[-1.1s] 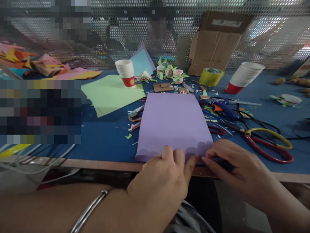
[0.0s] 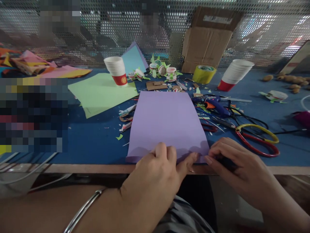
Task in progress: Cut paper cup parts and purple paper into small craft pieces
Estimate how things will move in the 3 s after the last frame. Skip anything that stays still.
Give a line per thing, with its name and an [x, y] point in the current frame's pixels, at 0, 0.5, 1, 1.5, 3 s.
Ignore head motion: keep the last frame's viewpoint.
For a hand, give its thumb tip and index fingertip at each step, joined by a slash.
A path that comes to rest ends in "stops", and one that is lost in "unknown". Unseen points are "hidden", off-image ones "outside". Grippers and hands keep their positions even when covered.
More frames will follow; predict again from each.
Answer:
left hand: [178, 170]/[194, 154] [176, 168]/[196, 156] [175, 166]/[197, 154] [185, 179]/[197, 157] [163, 175]/[170, 153]
right hand: [209, 157]/[212, 162] [210, 155]/[214, 162] [212, 168]/[204, 157] [212, 168]/[206, 156] [227, 139]/[223, 133]

